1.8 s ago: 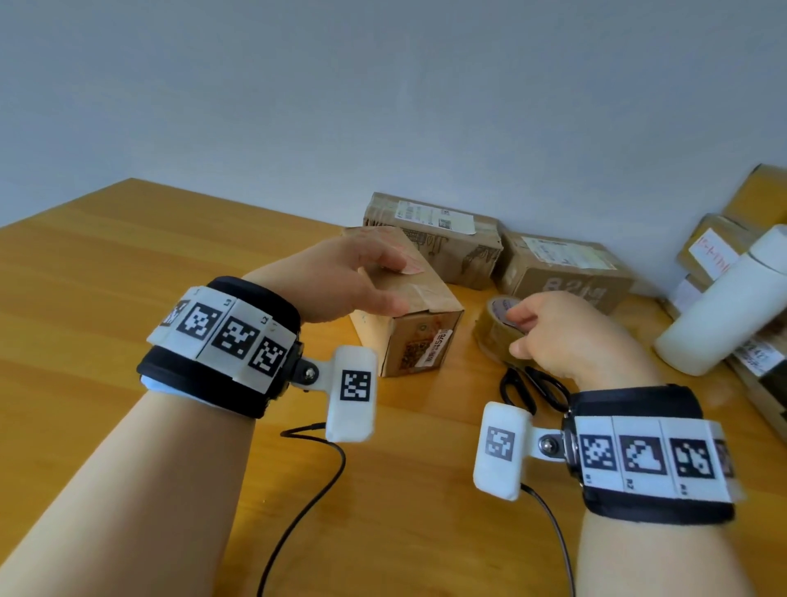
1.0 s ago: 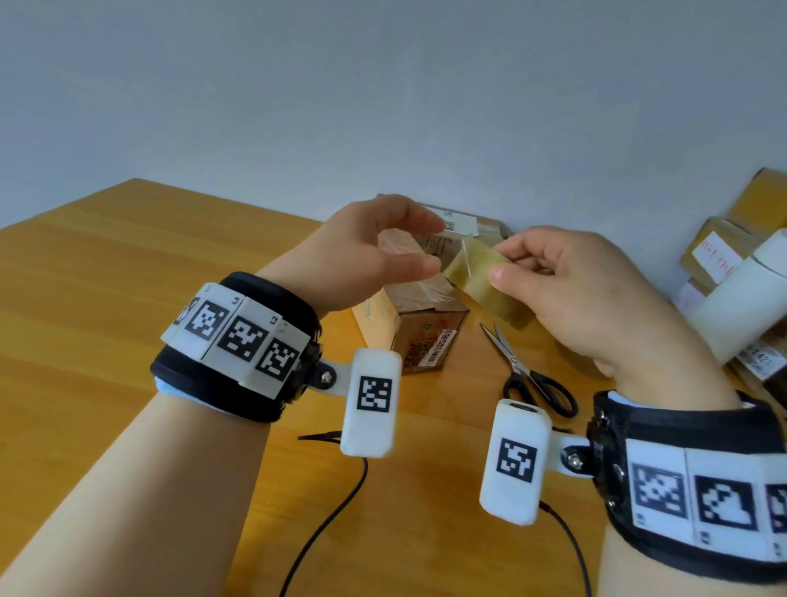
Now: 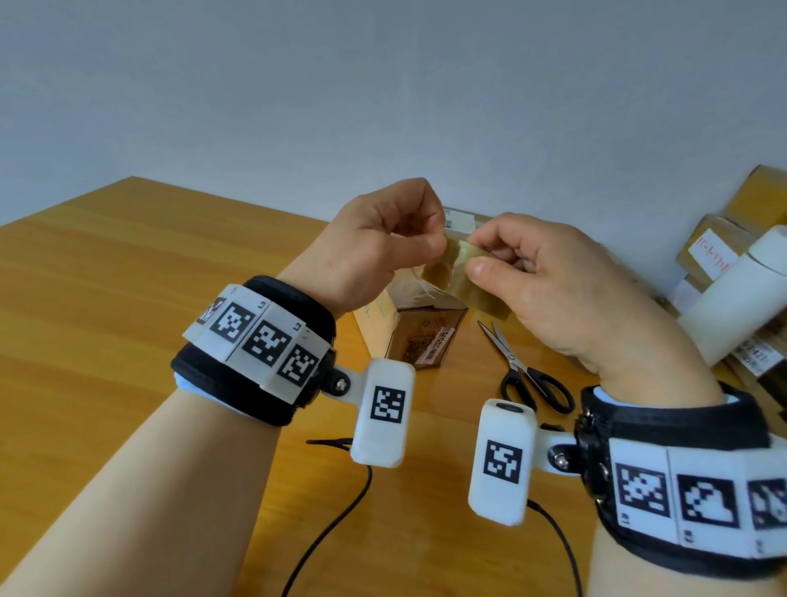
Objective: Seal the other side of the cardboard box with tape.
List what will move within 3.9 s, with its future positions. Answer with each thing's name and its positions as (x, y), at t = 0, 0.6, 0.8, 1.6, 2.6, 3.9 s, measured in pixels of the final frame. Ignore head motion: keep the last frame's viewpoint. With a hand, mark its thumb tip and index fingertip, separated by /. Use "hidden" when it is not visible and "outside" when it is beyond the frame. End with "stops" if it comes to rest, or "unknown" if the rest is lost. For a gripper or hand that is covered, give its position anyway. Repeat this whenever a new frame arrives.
roll of clear yellowish packing tape: (469, 276) (505, 328) (512, 335) (543, 349) (514, 304) (545, 360)
left hand: (438, 239)/(427, 242) (448, 233)/(448, 238) (451, 227)/(457, 226) (455, 251)/(467, 232) (435, 205)/(426, 215) (421, 230)/(403, 236)
right hand: (464, 258)/(451, 258) (470, 260)/(460, 253) (472, 258)/(468, 271) (496, 270)/(490, 275) (495, 281)/(515, 214) (516, 269)/(521, 292)

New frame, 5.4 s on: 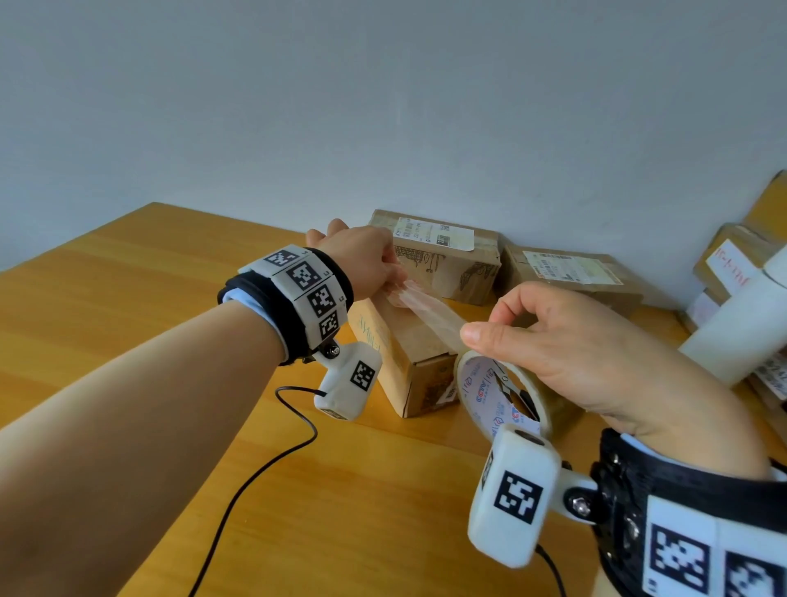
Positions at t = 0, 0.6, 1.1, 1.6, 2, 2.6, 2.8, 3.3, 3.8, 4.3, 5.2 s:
small cardboard box with red print: (403, 345) (403, 345) (403, 345) (421, 343) (419, 346) (418, 347) (419, 346) (418, 347) (421, 349) (423, 354) (416, 346)
roll of clear yellowish packing tape: (513, 396) (518, 400) (520, 404) (522, 405) (536, 389) (535, 401) (536, 402) (537, 405) (536, 407) (539, 413) (516, 407)
left hand: (410, 265)/(391, 266) (404, 273)/(394, 275) (413, 277)/(403, 274) (408, 264)/(402, 259) (409, 267)/(406, 264) (415, 272)/(409, 262) (407, 267)/(411, 262) (418, 282)/(414, 274) (452, 306)/(416, 280) (464, 329)/(417, 287) (452, 323)/(414, 281)
right hand: (454, 326)/(481, 335) (459, 329)/(485, 337) (454, 345)/(483, 347) (459, 351)/(483, 348) (481, 312)/(504, 326) (478, 325)/(499, 338) (476, 328)/(500, 337) (477, 335)/(499, 340) (474, 337)/(499, 345) (485, 335)/(502, 353) (479, 330)/(478, 347)

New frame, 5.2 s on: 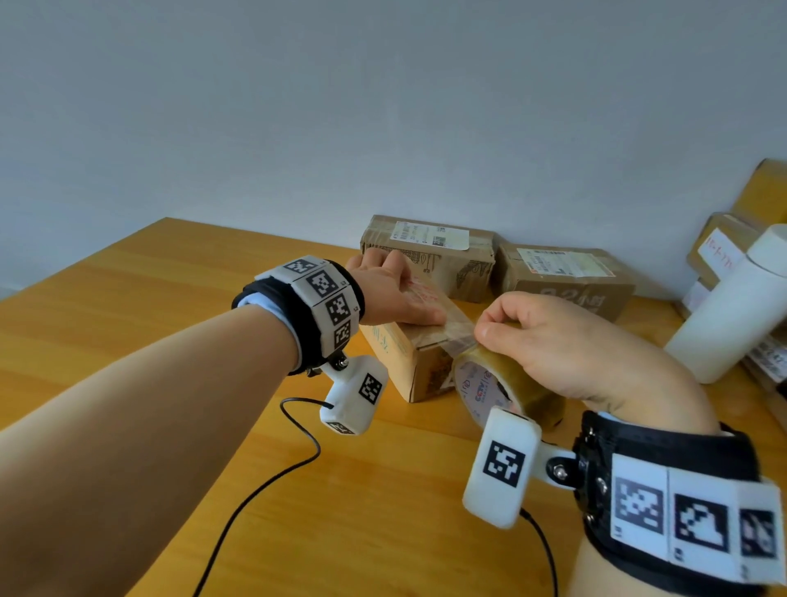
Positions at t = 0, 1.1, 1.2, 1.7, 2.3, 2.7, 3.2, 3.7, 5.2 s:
small cardboard box with red print: (412, 338) (396, 291) (393, 286) (390, 286) (398, 303) (408, 305) (408, 313) (404, 307) (388, 302)
roll of clear yellowish packing tape: (504, 389) (483, 384) (477, 379) (477, 381) (466, 290) (464, 206) (465, 199) (467, 210) (456, 290)
left hand: (446, 317)/(410, 279) (429, 356)/(452, 291) (424, 342)/(449, 289) (433, 335)/(457, 292) (412, 257)/(434, 231) (404, 221)/(429, 224) (439, 298)/(431, 223) (429, 287)/(432, 202) (408, 255)/(418, 205)
right hand: (468, 319)/(467, 336) (453, 328)/(446, 332) (449, 329)/(444, 323) (452, 331)/(456, 326) (442, 305)/(471, 221) (457, 237)/(515, 146) (457, 232)/(519, 136) (457, 227)/(513, 138) (442, 272)/(454, 224)

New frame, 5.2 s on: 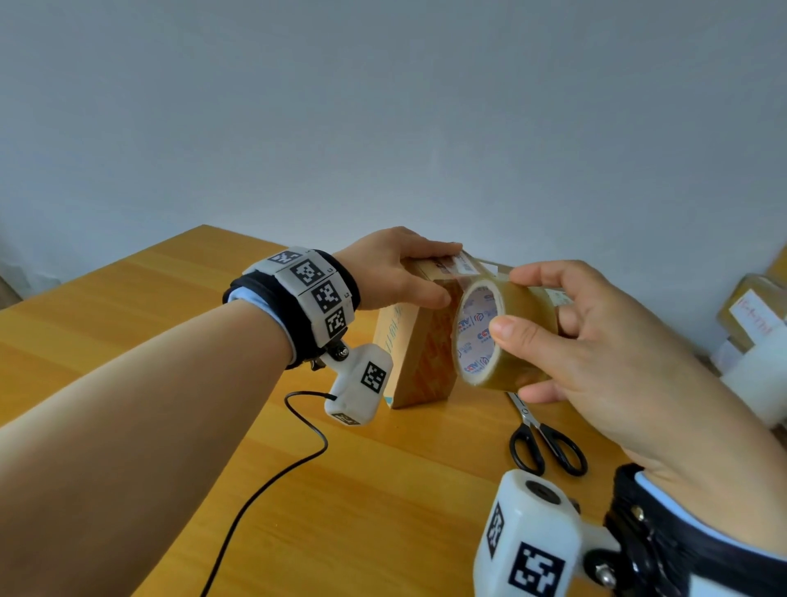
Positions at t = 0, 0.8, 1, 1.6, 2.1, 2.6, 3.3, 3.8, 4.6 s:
small cardboard box with red print: (423, 332) (424, 327) (420, 327) (436, 357) (442, 390) (444, 397) (444, 401) (448, 417) (449, 421)
roll of clear yellowish packing tape: (504, 332) (485, 327) (482, 322) (455, 277) (438, 298) (454, 312) (472, 337) (471, 345) (505, 371)
left hand: (448, 289)/(460, 241) (449, 283)/(470, 247) (446, 277)/(462, 244) (409, 276)/(423, 265) (396, 321)/(422, 312) (403, 313)/(429, 307) (423, 317)/(432, 308) (420, 399)/(430, 315) (455, 378)/(436, 297)
right hand: (494, 314)/(505, 267) (480, 313)/(499, 276) (479, 306)/(497, 269) (453, 309)/(463, 286) (452, 333)/(452, 309) (470, 319)/(454, 320) (487, 322)/(466, 326) (482, 329)/(464, 342) (523, 334)/(491, 354)

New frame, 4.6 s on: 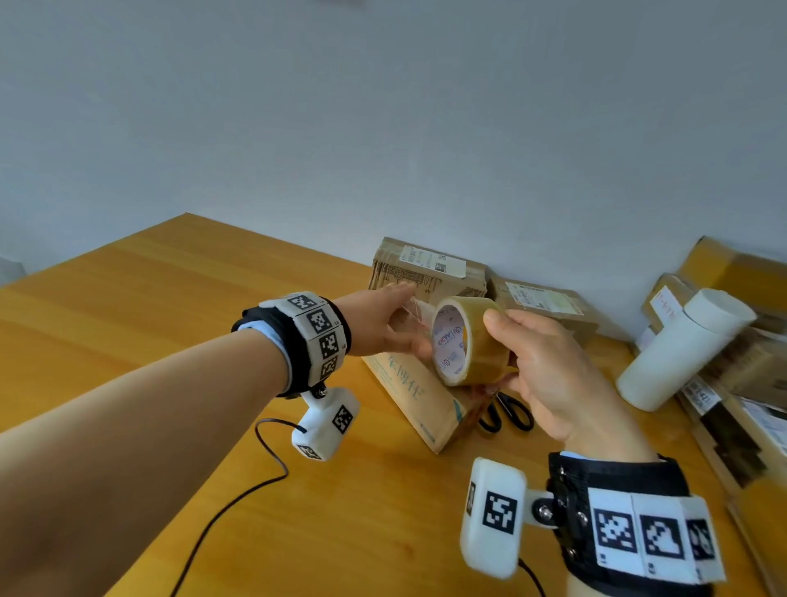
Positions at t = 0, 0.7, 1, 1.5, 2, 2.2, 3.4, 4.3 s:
small cardboard box with red print: (424, 386) (441, 376) (442, 384) (438, 391) (439, 397) (441, 398) (434, 390) (426, 387)
roll of clear yellowish packing tape: (470, 341) (480, 280) (482, 309) (478, 346) (479, 355) (486, 358) (466, 333) (508, 411)
left hand: (430, 350)/(414, 285) (433, 354)/(434, 302) (433, 340)/(433, 295) (437, 338)/(440, 309) (433, 332)/(438, 306) (441, 350)/(438, 307) (450, 397)/(446, 333) (450, 386)/(441, 312)
right hand: (484, 312)/(460, 328) (495, 231)/(472, 249) (498, 264)/(475, 277) (491, 305)/(469, 324) (490, 312)/(469, 339) (500, 311)/(480, 343) (468, 302)/(442, 349) (505, 353)/(491, 391)

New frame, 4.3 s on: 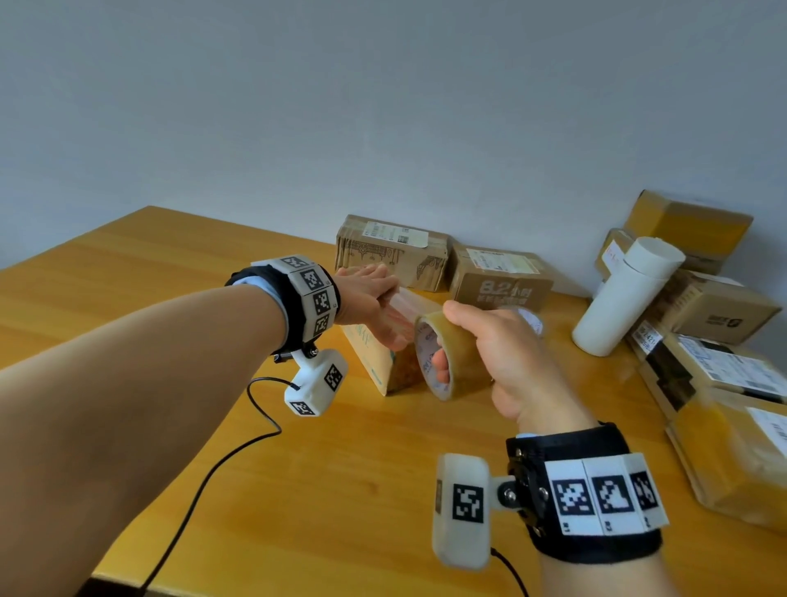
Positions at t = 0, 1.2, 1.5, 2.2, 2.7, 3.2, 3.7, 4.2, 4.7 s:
small cardboard box with red print: (386, 347) (380, 316) (373, 303) (358, 294) (361, 307) stops
roll of clear yellowish packing tape: (451, 354) (437, 366) (427, 244) (364, 196) (363, 206) (374, 222) (378, 233) (386, 241) (380, 225)
left hand: (405, 342)/(397, 277) (396, 353)/(421, 293) (381, 268)/(402, 237) (370, 293)/(350, 222) (370, 293)/(355, 224) (382, 293)/(374, 233) (367, 285)/(371, 242) (374, 288)/(383, 250) (364, 289)/(374, 247)
right hand: (446, 303)/(435, 338) (435, 321)/(419, 342) (447, 217)/(419, 232) (382, 184)/(372, 200) (369, 196)/(360, 200) (387, 201)/(374, 211) (386, 203)/(374, 219) (396, 205)/(382, 221) (395, 190)/(377, 202)

